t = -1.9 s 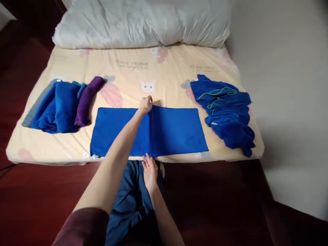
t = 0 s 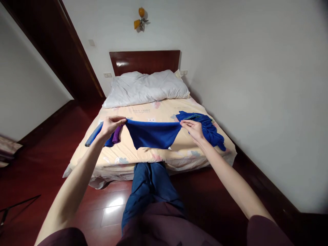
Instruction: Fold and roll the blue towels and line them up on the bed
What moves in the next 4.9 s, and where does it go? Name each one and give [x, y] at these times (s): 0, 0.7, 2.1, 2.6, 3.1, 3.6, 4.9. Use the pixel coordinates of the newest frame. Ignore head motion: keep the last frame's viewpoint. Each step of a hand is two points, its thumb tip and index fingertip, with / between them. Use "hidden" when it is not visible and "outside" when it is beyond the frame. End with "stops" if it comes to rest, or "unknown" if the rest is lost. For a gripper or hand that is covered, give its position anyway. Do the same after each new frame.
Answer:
blue towel: [153, 133] [157, 153] [153, 140] [154, 141] [155, 143] [155, 142] [154, 138]
left hand: [128, 121]/[126, 120] [132, 132]/[131, 133] [137, 153]/[136, 153] [139, 152]/[137, 153] [142, 134]/[140, 134] [143, 128]/[142, 129] [146, 126]/[144, 124]
right hand: [180, 123]/[182, 121] [180, 129]/[181, 127] [170, 150]/[173, 150] [170, 152]/[171, 151] [165, 135]/[167, 135] [165, 127]/[167, 129] [158, 124]/[159, 122]

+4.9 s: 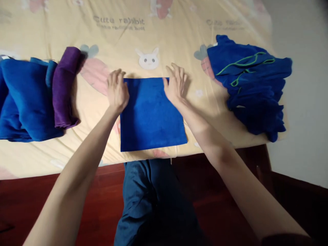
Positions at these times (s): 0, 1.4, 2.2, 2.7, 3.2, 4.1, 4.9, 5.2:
left hand: [131, 83]/[127, 74] [146, 135]/[141, 120] [127, 154]/[131, 143] [121, 153]/[126, 144] [122, 150]/[127, 143] [122, 144]/[122, 141] stops
right hand: [163, 77]/[165, 69] [156, 129]/[160, 115] [179, 149]/[177, 135] [185, 146]/[175, 140] [186, 142]/[178, 135] [186, 135]/[182, 134] [186, 133]/[183, 130] [187, 133]/[183, 130]

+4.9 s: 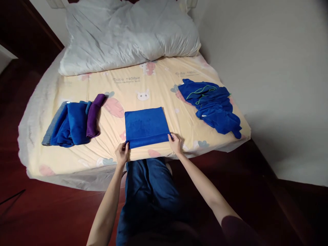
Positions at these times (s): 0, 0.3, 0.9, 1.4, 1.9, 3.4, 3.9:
left hand: [128, 144]/[128, 144] [128, 143]/[128, 143] [128, 143]/[128, 143] [127, 144]/[128, 144] [134, 149]/[132, 140] [126, 144]/[126, 144] [130, 147]/[128, 142]
right hand: [169, 135]/[168, 135] [169, 135]/[168, 134] [170, 134]/[168, 133] [172, 137]/[166, 135] [169, 142]/[166, 134] [170, 136]/[169, 134] [170, 138]/[168, 134]

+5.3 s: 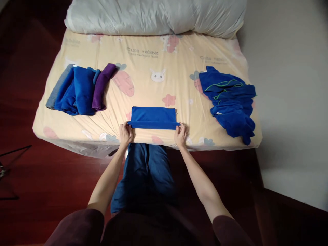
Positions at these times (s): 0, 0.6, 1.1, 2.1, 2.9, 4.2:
left hand: [130, 126]/[129, 122] [131, 126]/[131, 122] [132, 128]/[135, 120] [131, 126]/[131, 120] [128, 122]/[130, 118] [133, 124]/[139, 116]
right hand: [178, 127]/[179, 123] [177, 126]/[177, 124] [176, 128]/[173, 122] [177, 128]/[175, 122] [177, 125]/[178, 124] [169, 127]/[164, 118]

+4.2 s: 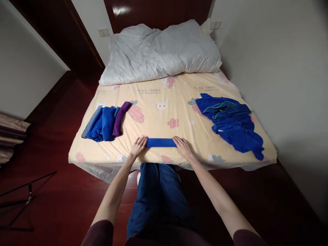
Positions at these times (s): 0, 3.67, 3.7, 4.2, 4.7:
blue towel: [160, 143] [119, 117] [121, 119] [120, 117] [120, 121]
left hand: [145, 146]/[150, 138] [126, 132]/[129, 125] [126, 133]/[130, 128] [121, 132]/[125, 130] [134, 138]/[138, 135]
right hand: [176, 146]/[172, 138] [121, 149]/[126, 132] [123, 150]/[127, 134] [173, 158]/[173, 151] [233, 138]/[244, 132]

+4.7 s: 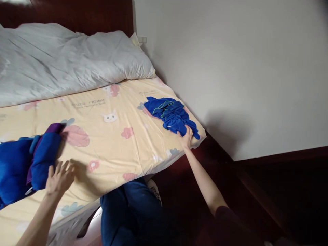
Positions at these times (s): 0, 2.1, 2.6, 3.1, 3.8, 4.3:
blue towel with white tag: [181, 126] outside outside outside [143, 236] outside
left hand: [75, 175]/[83, 167] outside outside outside outside outside
right hand: [178, 133]/[183, 125] outside outside outside [173, 224]/[172, 213] outside

